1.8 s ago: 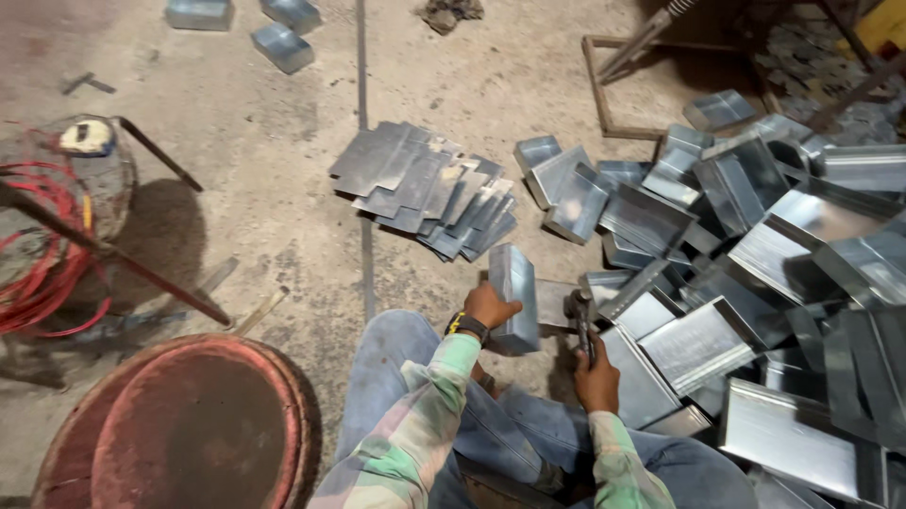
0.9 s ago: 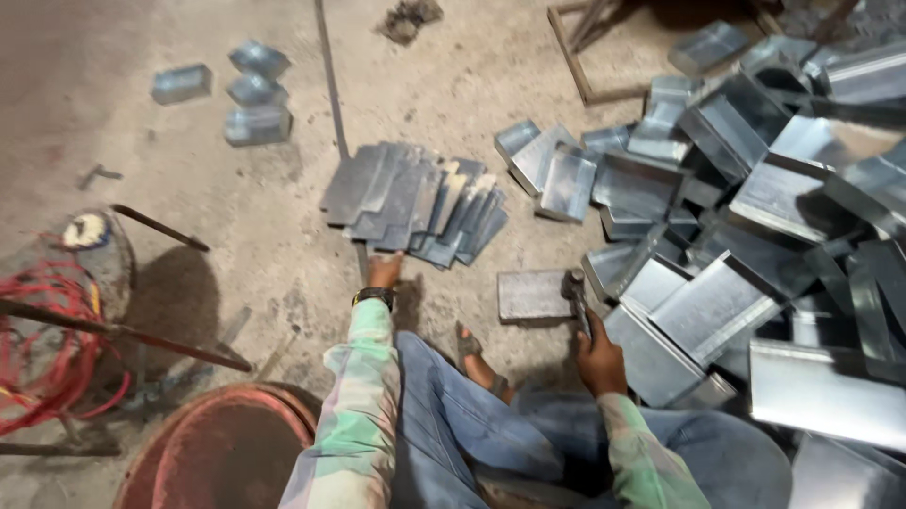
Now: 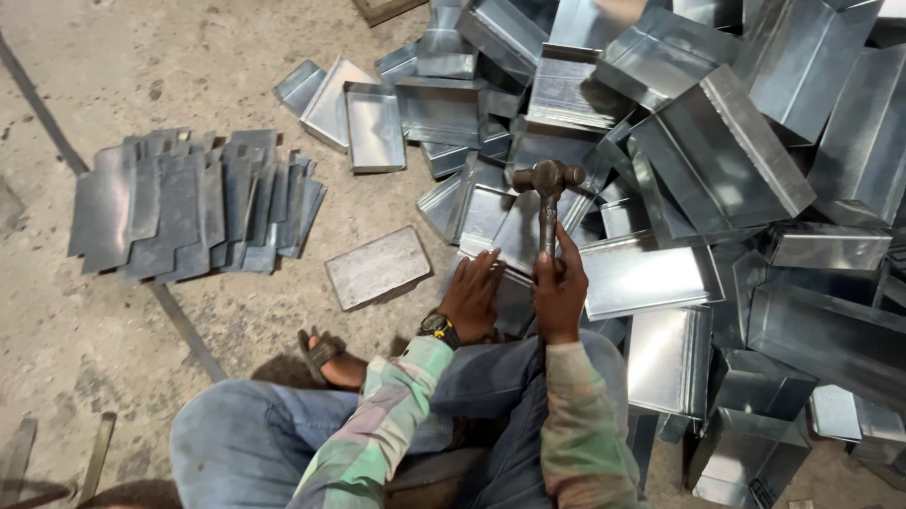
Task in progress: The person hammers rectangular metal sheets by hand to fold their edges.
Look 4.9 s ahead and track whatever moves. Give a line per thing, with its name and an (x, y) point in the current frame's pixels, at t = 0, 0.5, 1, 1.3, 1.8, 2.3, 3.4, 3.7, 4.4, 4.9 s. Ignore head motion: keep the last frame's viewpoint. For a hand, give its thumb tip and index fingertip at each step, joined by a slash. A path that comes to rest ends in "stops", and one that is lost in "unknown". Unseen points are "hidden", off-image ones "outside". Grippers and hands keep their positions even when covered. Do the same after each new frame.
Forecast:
ball-peen hammer: (548, 209) (566, 209) (521, 219) (461, 238) (451, 248) (471, 237) (462, 250) (481, 239) (445, 244) (482, 247)
shallow sheet metal tray: (552, 229) (516, 221) (394, 274) (388, 261) (376, 240) (388, 266) (393, 273) (405, 255) (378, 238) (383, 245)
left hand: (487, 305)/(501, 264) (482, 222)/(475, 227) (352, 267)/(347, 268) (393, 261)/(345, 239) (384, 238)/(343, 212) (393, 272)/(355, 238) (384, 265)/(366, 250) (389, 271)/(376, 244) (411, 232)/(372, 200) (415, 249)/(378, 207)
right hand: (542, 255)/(556, 225) (544, 251)/(571, 223) (517, 260)/(529, 232) (472, 277)/(476, 248) (457, 294)/(465, 264) (473, 297)/(485, 264) (469, 285)/(473, 258) (484, 280)/(493, 255) (456, 287)/(458, 257) (479, 297)/(493, 265)

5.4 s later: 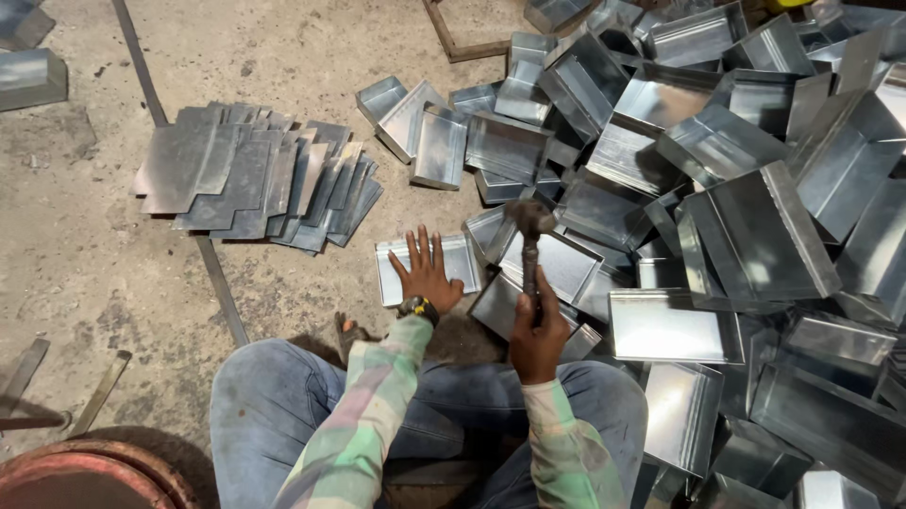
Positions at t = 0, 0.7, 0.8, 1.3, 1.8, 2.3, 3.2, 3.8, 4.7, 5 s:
ball-peen hammer: (531, 249) (509, 253) (494, 256) (536, 245) (503, 267) (493, 266) (506, 267) (467, 282) (506, 260) (502, 249)
shallow sheet metal tray: (428, 269) (437, 272) (436, 272) (426, 266) (420, 265) (422, 263) (439, 300) (446, 315) (458, 262) (464, 255)
left hand: (457, 283)/(432, 235) (438, 249)/(435, 234) (436, 250)/(430, 245) (440, 278)/(433, 254) (437, 278)/(429, 250) (436, 274)/(431, 251) (431, 277)/(419, 276) (451, 308)/(455, 305) (421, 280)/(409, 255) (430, 280)/(416, 259)
right hand: (526, 298)/(539, 272) (507, 298)/(518, 267) (497, 298)/(505, 267) (532, 292)/(547, 263) (508, 302)/(516, 267) (503, 306)/(510, 276) (514, 309)/(525, 277) (487, 322)/(489, 287) (514, 299)/(523, 261) (504, 311)/(515, 263)

